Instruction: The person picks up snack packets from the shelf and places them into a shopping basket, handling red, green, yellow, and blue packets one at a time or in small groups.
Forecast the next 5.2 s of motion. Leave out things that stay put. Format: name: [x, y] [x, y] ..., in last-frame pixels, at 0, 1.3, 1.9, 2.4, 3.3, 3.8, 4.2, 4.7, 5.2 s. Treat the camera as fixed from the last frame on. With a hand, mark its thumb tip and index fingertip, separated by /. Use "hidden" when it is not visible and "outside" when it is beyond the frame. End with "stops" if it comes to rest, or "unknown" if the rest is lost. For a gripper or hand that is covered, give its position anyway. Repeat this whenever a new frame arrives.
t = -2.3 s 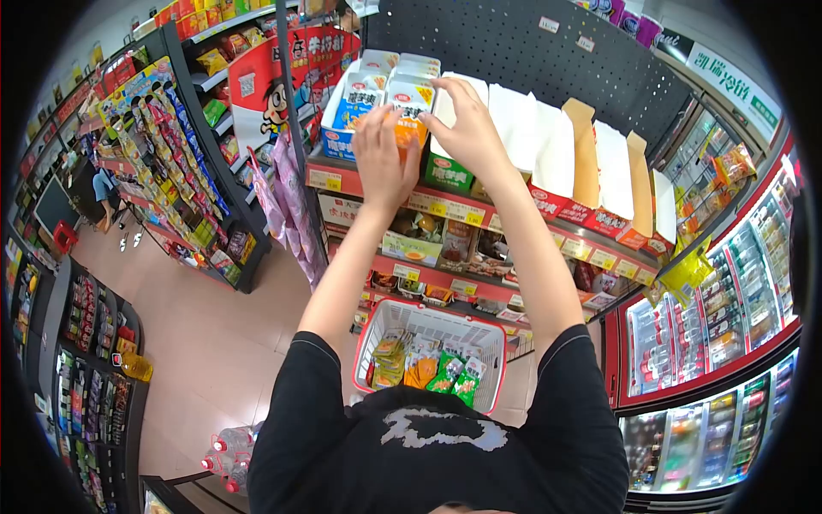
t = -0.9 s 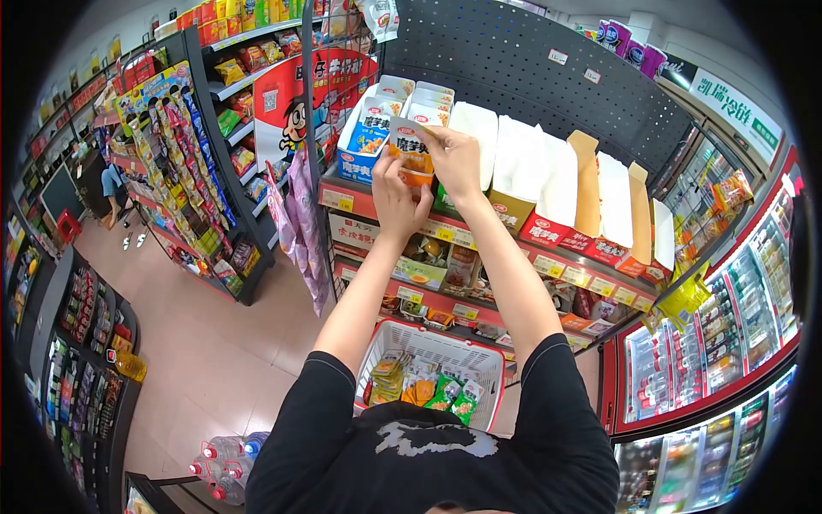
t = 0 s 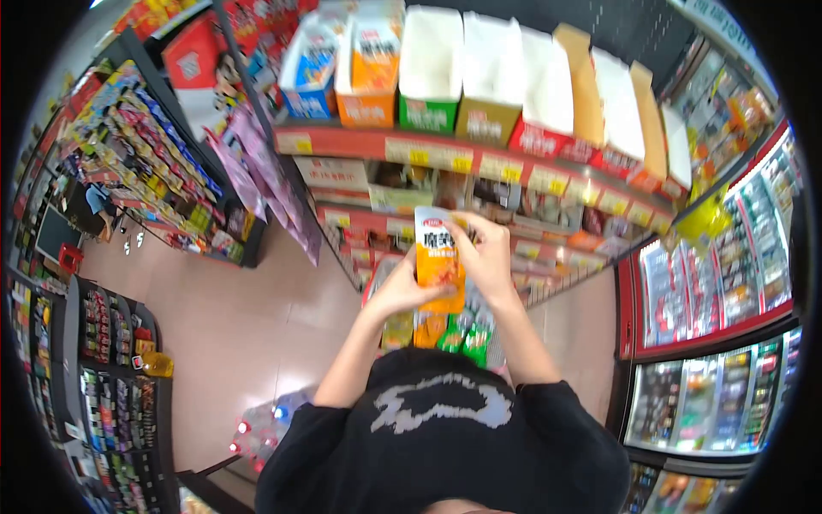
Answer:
bunch of orange snack packets: [439, 261] [428, 331] [421, 330] stops
bunch of orange snack packets: [375, 55] [375, 55] [375, 55] [375, 55] [374, 54] [420, 8] [472, 275] [455, 312] [441, 333]
left hand: [451, 287]/[439, 247] [423, 356]/[407, 342] [381, 240]/[383, 233] [389, 107]/[371, 73] [386, 109]/[352, 78] [384, 112]/[343, 83] [400, 249]/[412, 201] [454, 319]/[455, 302] [440, 342]/[439, 338]
right hand: [452, 224]/[452, 220] [458, 371]/[464, 358] [431, 316]/[426, 301] [383, 19]/outside [370, 26]/[370, 21] outside [506, 232]/[501, 222] [467, 286]/[468, 288] [443, 324]/[457, 323]

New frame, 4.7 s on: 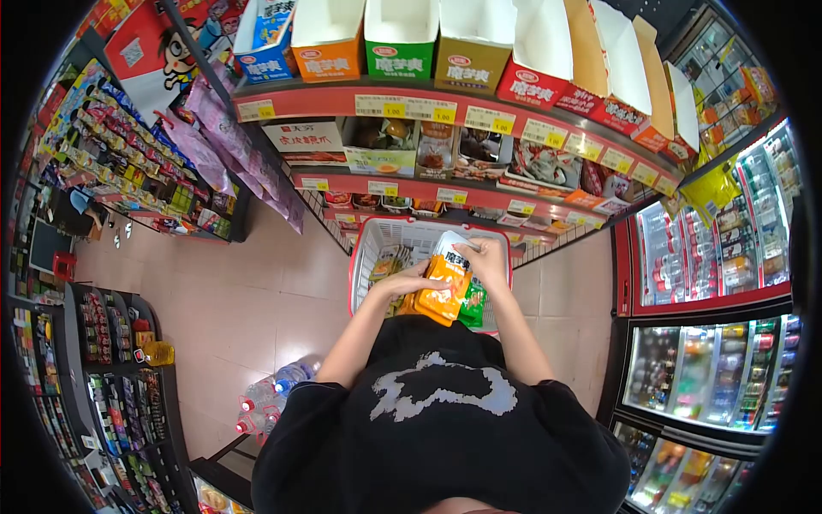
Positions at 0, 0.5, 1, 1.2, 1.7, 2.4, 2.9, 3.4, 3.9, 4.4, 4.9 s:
bunch of orange snack packets: [446, 278] [433, 298] stops
bunch of blue snack packets: [272, 19] [272, 19] [272, 19] [272, 19] [272, 19] [272, 19] [272, 19] [267, 18] [296, 18] [273, 22] outside
left hand: [444, 286]/[445, 266] [433, 307]/[432, 303] [430, 307]/[416, 296] [436, 310]/[416, 294] [415, 323]/[409, 311] [380, 305]/[378, 301] [374, 281]/[376, 274] [273, 40]/[228, 37] [281, 45]/[230, 41] [280, 47]/[215, 50] [281, 46]/[210, 50]
right hand: [458, 248]/[459, 250] [435, 288]/[449, 286] [443, 331]/[447, 321] [453, 336]/[456, 326] [449, 337]/[453, 328] [452, 312]/[456, 313] [455, 305]/[457, 303] [255, 1]/outside [270, 19]/outside [235, 14]/outside unknown

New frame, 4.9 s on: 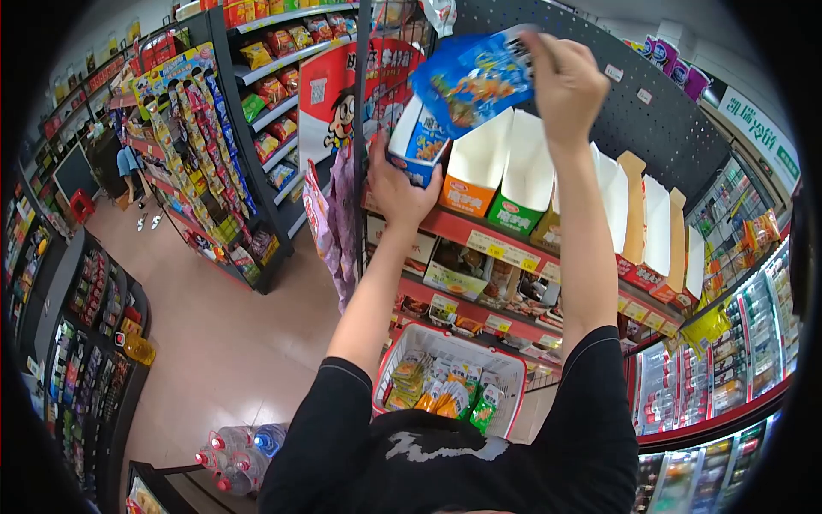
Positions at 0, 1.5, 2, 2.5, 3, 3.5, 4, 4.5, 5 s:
bunch of blue snack packets: [478, 77] [414, 388] [417, 380] stops
bunch of blue snack packets: [428, 136] [428, 136] [428, 136] [428, 136] [428, 121] [481, 93] [491, 357] [425, 390] [421, 396]
left hand: [435, 165]/[383, 137] [415, 408]/[394, 394] [419, 310]/[422, 297] [448, 179]/[428, 144] [446, 179]/[431, 149] [448, 181]/[421, 142] [483, 383]/[491, 322] [428, 398]/[419, 395] [418, 405]/[402, 392]
right hand: [526, 42]/[534, 37] [449, 425]/[453, 412] [457, 330]/[451, 308] [451, 93]/[463, 59] [436, 115]/[444, 101] [528, 79]/[532, 67] [515, 359]/[516, 347] [464, 408]/[475, 394] [473, 422]/[473, 423]

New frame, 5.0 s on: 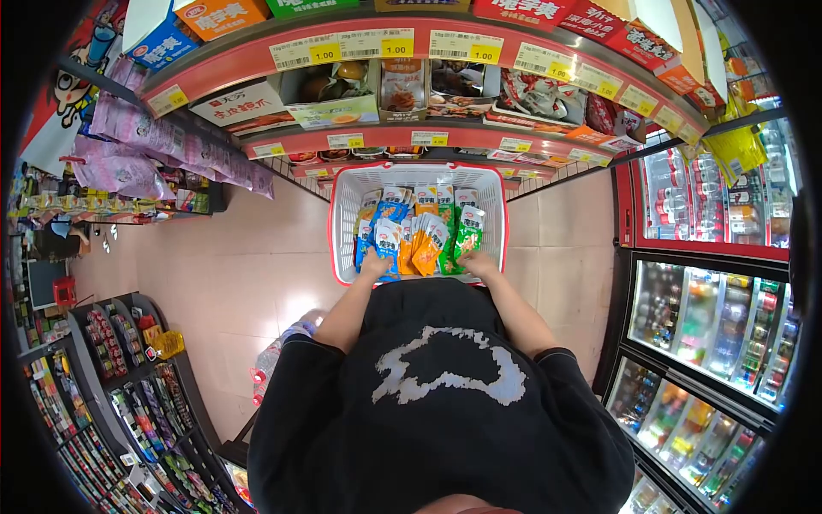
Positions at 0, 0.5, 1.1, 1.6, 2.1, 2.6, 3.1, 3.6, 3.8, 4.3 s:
blue and white snack packet: hidden hidden [383, 243] [390, 222] [437, 211] [428, 205] [430, 216] [410, 205] [416, 201] [357, 199]
left hand: [391, 259]/[370, 249] [384, 263]/[374, 255] [391, 269]/[382, 262] [378, 241]/[379, 233] [425, 245]/[424, 228] [421, 244]/[428, 230] [417, 250]/[428, 246] [403, 239]/[411, 231] [403, 250]/[409, 239] [337, 265]/[327, 274]
right hand: [457, 261]/[460, 260] [446, 259]/[448, 259] [443, 267]/[447, 263] [421, 244]/[423, 229] [442, 220]/[429, 219] [435, 231]/[418, 236] [436, 241]/[420, 245] [421, 248]/[412, 245] [425, 247]/[415, 238] [447, 240]/[420, 261]

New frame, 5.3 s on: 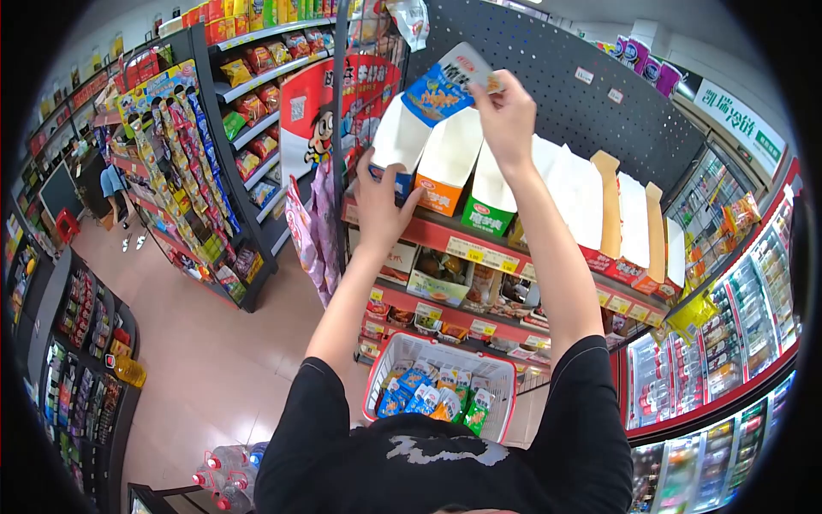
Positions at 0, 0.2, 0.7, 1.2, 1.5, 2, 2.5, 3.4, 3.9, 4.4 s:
blue and white snack packet: [446, 86] [420, 92] [421, 129] stops
blue and white snack packet: hidden hidden hidden hidden hidden [391, 403] [399, 391] [487, 367] [485, 374] [485, 376]
left hand: [417, 188]/[401, 167] [407, 187]/[393, 171] [414, 194]/[398, 173] [405, 286]/[391, 270] [415, 378]/[418, 362] [411, 419]/[408, 415] [399, 404]/[404, 400] [485, 369]/[485, 363] [481, 374]/[487, 378] [483, 378]/[490, 380]
right hand: [472, 86]/[479, 85] [441, 86]/[444, 79] [442, 102]/[449, 103] [488, 168]/[491, 154] [490, 348]/[489, 342] [467, 437]/[470, 426] [461, 430]/[463, 419] [502, 370]/[505, 365] [499, 379]/[492, 375] [496, 380]/[486, 382]

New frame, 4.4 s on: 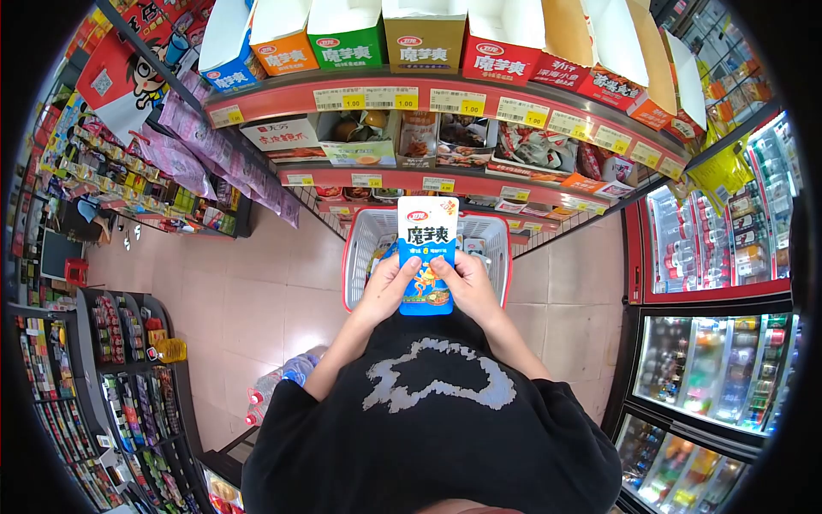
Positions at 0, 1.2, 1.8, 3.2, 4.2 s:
blue and white snack packet: [426, 254] [353, 223] outside [182, 45] hidden
left hand: [414, 261]/[431, 261] [343, 244]/[330, 218] [252, 65]/[186, 62] [256, 91]/[199, 97] [386, 303]/[376, 300]
right hand: [433, 262]/[426, 264] [377, 240]/[377, 215] outside [219, 7]/outside [450, 327]/[453, 314]

